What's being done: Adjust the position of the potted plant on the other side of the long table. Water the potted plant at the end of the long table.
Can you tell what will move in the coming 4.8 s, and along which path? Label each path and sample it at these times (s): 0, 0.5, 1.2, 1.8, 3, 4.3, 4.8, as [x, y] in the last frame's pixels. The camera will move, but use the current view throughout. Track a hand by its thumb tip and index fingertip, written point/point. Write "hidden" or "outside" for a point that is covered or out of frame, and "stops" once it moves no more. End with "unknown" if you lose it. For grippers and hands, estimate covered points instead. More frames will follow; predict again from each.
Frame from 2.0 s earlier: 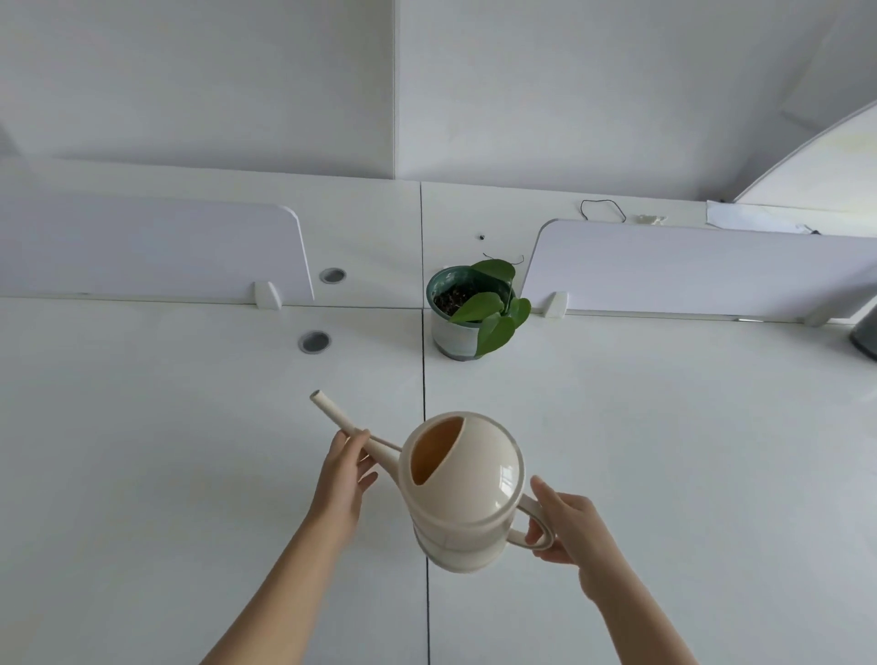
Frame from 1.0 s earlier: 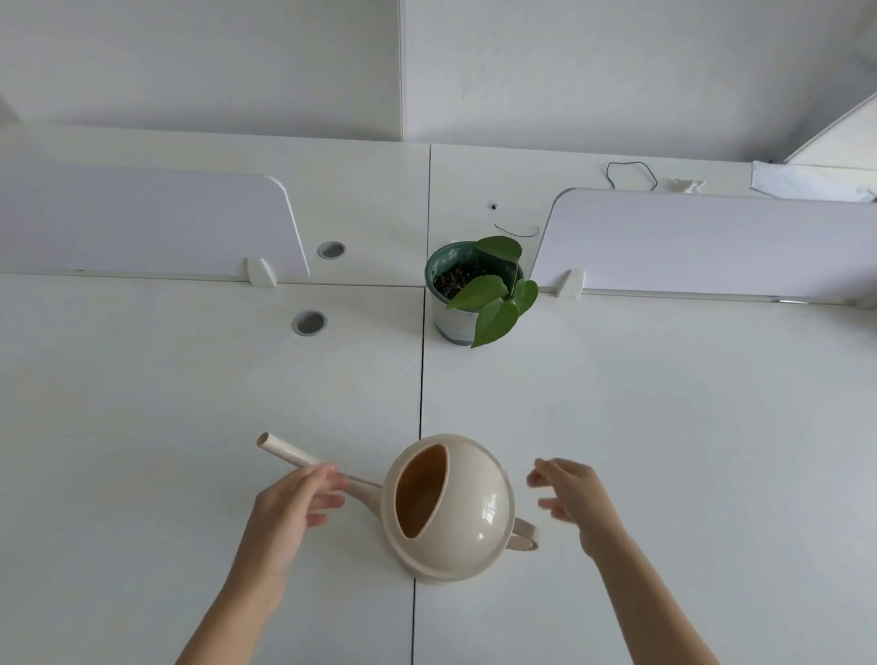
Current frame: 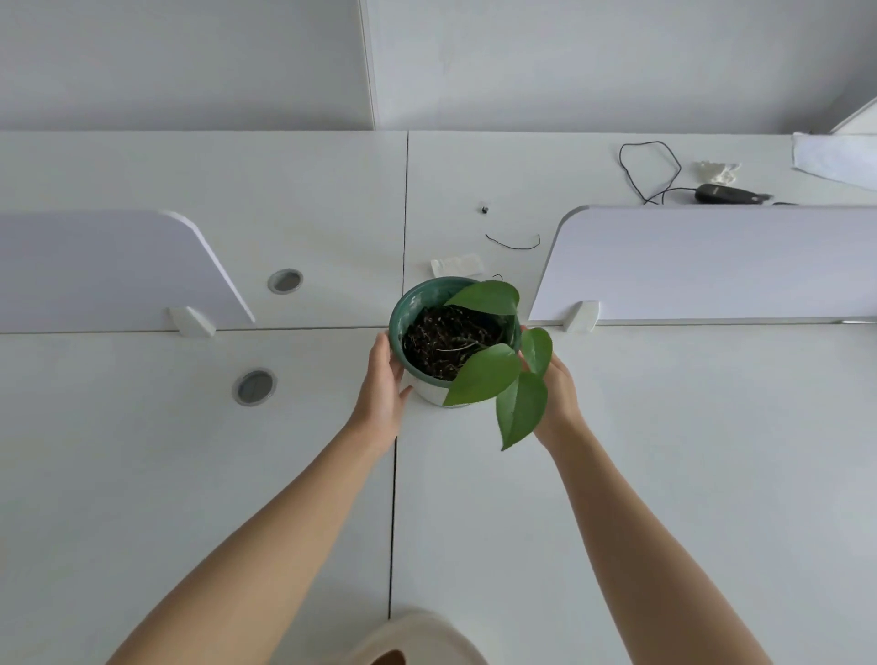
cream watering can: [418, 644] [418, 644] [418, 644] [439, 639] outside hidden outside
left hand: [384, 333]/[416, 318] [390, 319]/[421, 313] [170, 549]/[202, 538] outside/[220, 629] outside unknown
right hand: [515, 350]/[502, 334] [494, 374]/[494, 358] [532, 564]/[518, 539] outside outside unknown

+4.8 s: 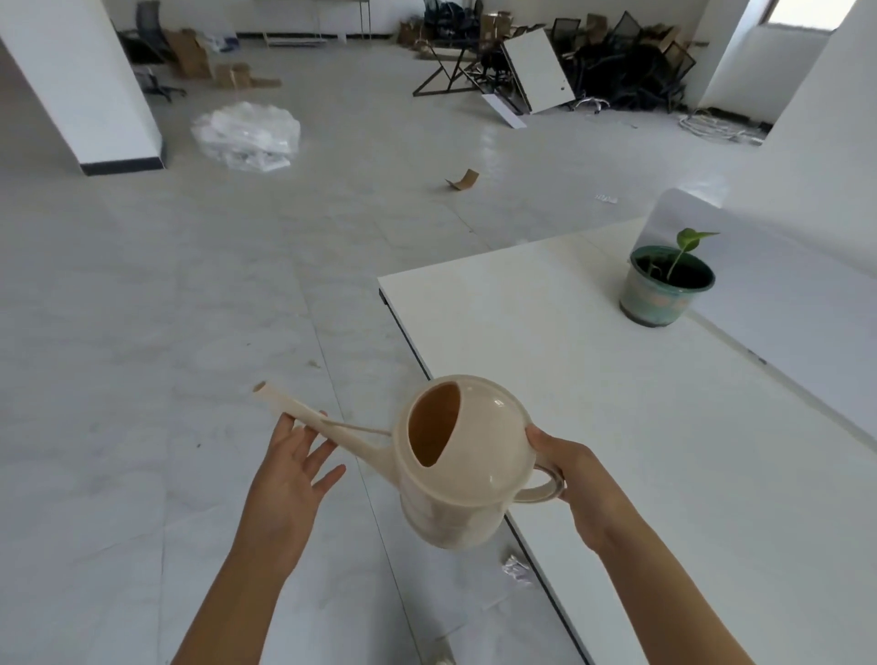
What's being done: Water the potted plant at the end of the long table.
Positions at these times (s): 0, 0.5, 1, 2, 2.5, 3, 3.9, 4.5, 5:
cream watering can: [460, 455] [477, 355] [510, 310] [664, 365] [666, 354] [679, 359] [674, 352] [660, 348] [674, 356]
left hand: [292, 420]/[304, 393] [369, 292]/[380, 287] [443, 231]/[457, 226] [647, 273]/[653, 267] [662, 274]/[666, 272] [680, 285]/[682, 284] [669, 282]/[673, 289] [665, 272]/[668, 279] [686, 279]/[693, 278]
right hand: [517, 425]/[491, 449] [523, 333]/[499, 346] [550, 291]/[524, 296] [679, 352]/[657, 355] [680, 326]/[671, 326] [689, 317]/[679, 309] [688, 297]/[677, 288] [667, 299]/[659, 290] [674, 308]/[668, 296]

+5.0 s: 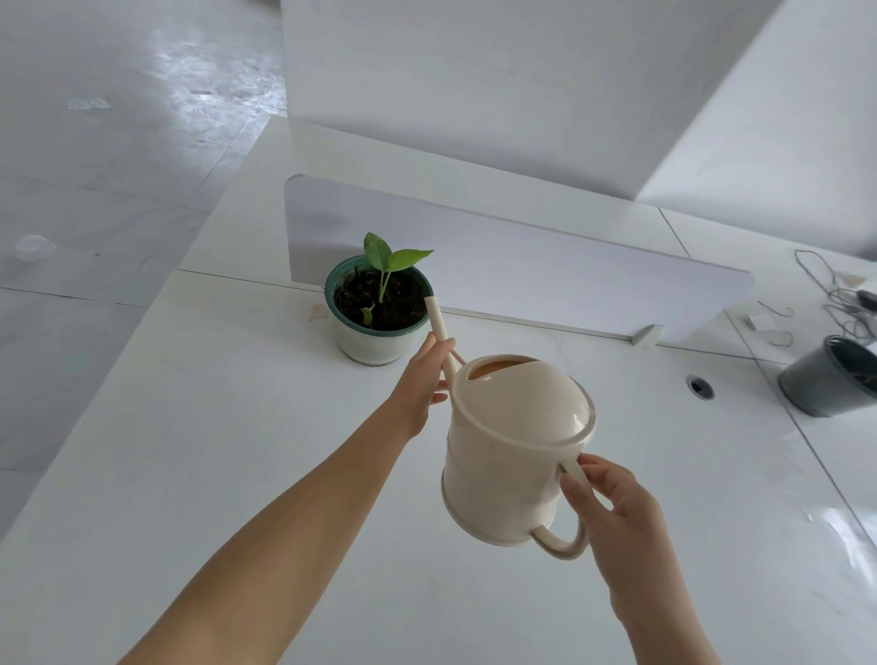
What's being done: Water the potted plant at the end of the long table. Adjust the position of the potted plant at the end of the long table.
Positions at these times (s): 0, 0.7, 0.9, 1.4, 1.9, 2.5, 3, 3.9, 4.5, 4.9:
cream watering can: [518, 446] [417, 532] [389, 538] [367, 540] stops
left hand: [454, 340]/[465, 341] [300, 448]/[299, 424] [263, 472]/[255, 439] [238, 501]/[208, 467] [299, 407]/[273, 370] [341, 284]/[325, 286] [335, 289]/[342, 285] [286, 322]/[284, 306] [140, 518]/[165, 491] [219, 484]/[235, 467]
right hand: [560, 468]/[556, 471] [478, 566]/[476, 579] [448, 570]/[446, 574] [418, 575]/[421, 573] [435, 473]/[430, 460] [423, 316]/[428, 307] [425, 287]/[418, 289] [438, 325]/[439, 327] [439, 531]/[432, 572] [432, 545]/[410, 579]

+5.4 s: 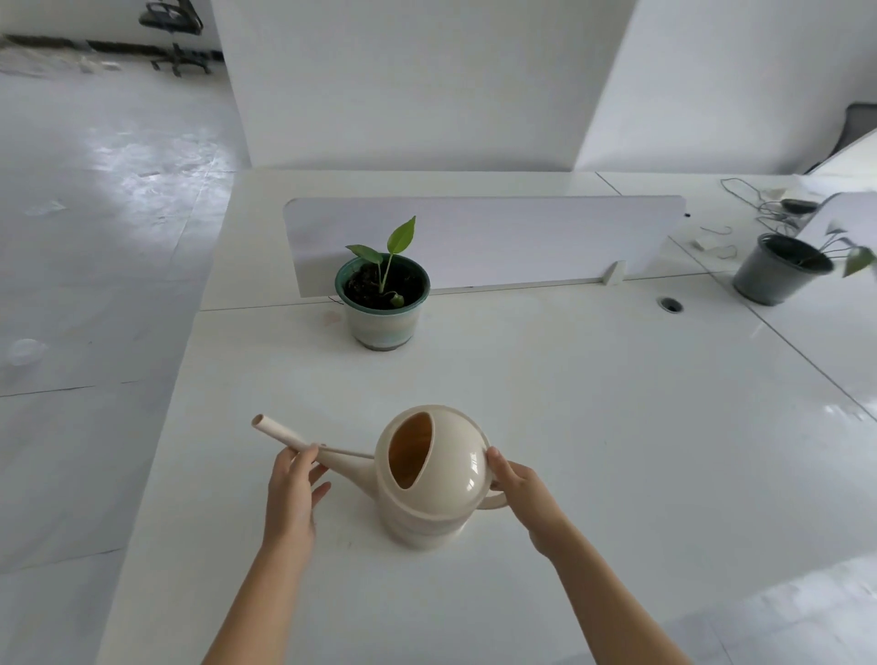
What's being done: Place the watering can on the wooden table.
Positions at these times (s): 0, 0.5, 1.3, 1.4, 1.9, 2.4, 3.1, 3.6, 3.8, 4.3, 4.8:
cream watering can: [432, 473] [517, 509] outside outside hidden hidden hidden hidden hidden hidden hidden
left hand: [312, 441]/[318, 435] [385, 427]/[403, 427] outside outside outside outside unknown
right hand: [488, 450]/[472, 483] [600, 507]/[561, 532] unknown

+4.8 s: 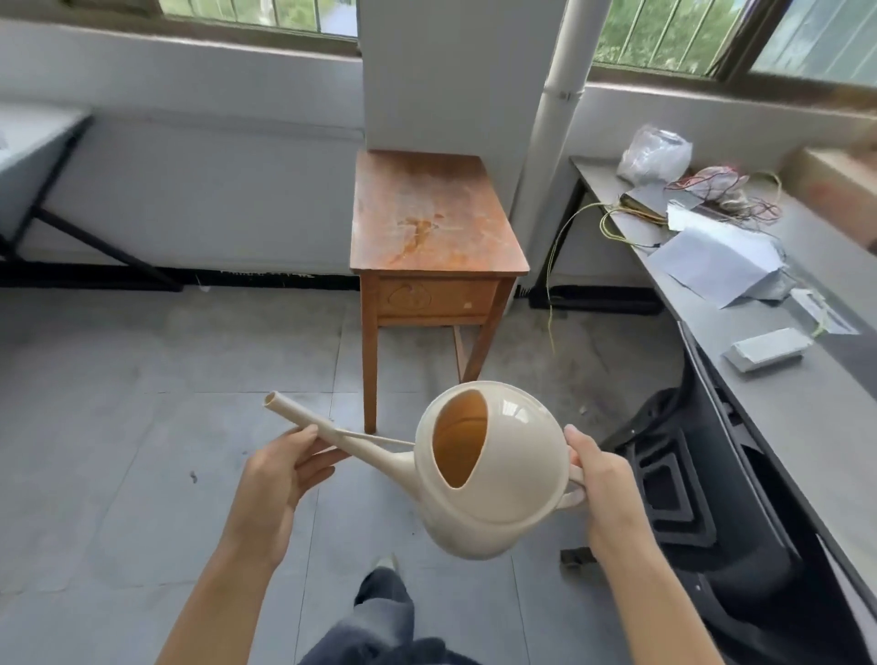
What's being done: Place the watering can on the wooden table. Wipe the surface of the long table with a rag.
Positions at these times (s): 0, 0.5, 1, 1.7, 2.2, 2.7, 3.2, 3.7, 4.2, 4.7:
cream watering can: [489, 466] [488, 324] [477, 239] [458, 192] [436, 164] [431, 163] [425, 156] [425, 156] [425, 156] hidden
left hand: [311, 427]/[344, 429] [368, 252]/[388, 255] [398, 179]/[411, 181] [392, 136]/[400, 139] [380, 120]/[386, 121] [380, 123]/[383, 121] [380, 165]/[376, 168] [358, 255]/[351, 255] [277, 342]/[267, 341] [158, 407]/[155, 409]
right hand: [565, 425]/[576, 481] [530, 269]/[514, 280] [516, 180]/[509, 188] [485, 139]/[482, 150] [457, 119]/[453, 124] [454, 122]/[454, 129] [473, 147]/[475, 151] [419, 211]/[416, 212] [339, 284]/[332, 283] [256, 333]/[251, 331]

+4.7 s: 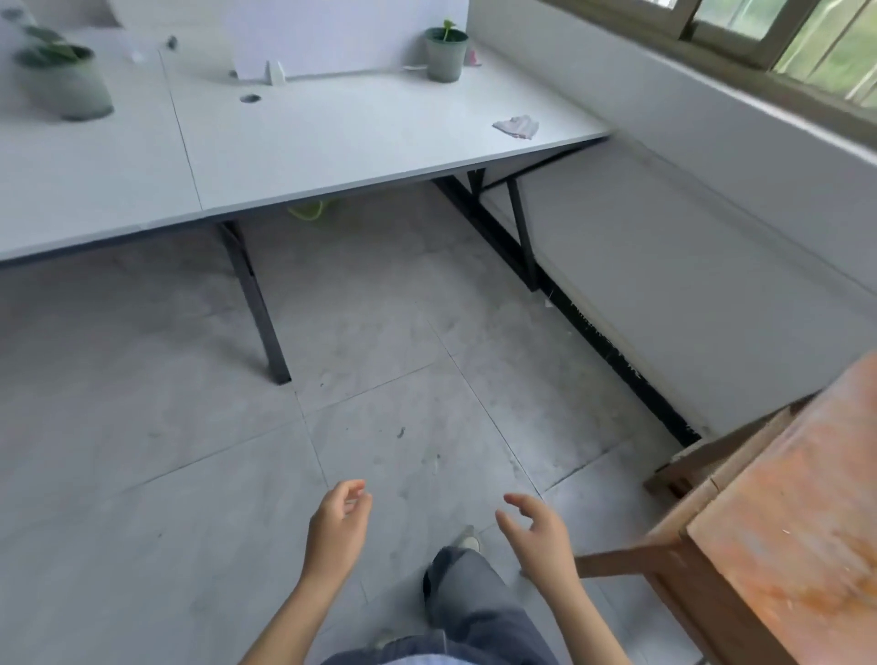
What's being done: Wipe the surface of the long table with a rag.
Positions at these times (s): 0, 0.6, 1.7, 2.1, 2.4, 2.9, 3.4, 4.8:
gray rag: [517, 128] [517, 128] [517, 128] [517, 128] [516, 123] [496, 84] [473, 79] [460, 91]
left hand: [362, 492]/[365, 479] [422, 301]/[424, 301] [497, 156]/[501, 157] [499, 134]/[494, 136] [472, 129]/[462, 128] [464, 118]/[452, 123] [462, 116]/[449, 115] [464, 118]/[449, 115]
right hand: [498, 508]/[501, 490] [525, 297]/[526, 294] [561, 168]/[559, 174] [546, 126]/[545, 128] [515, 133]/[509, 135] [489, 89]/[483, 93] [464, 87]/[462, 94] [457, 96]/[450, 103]

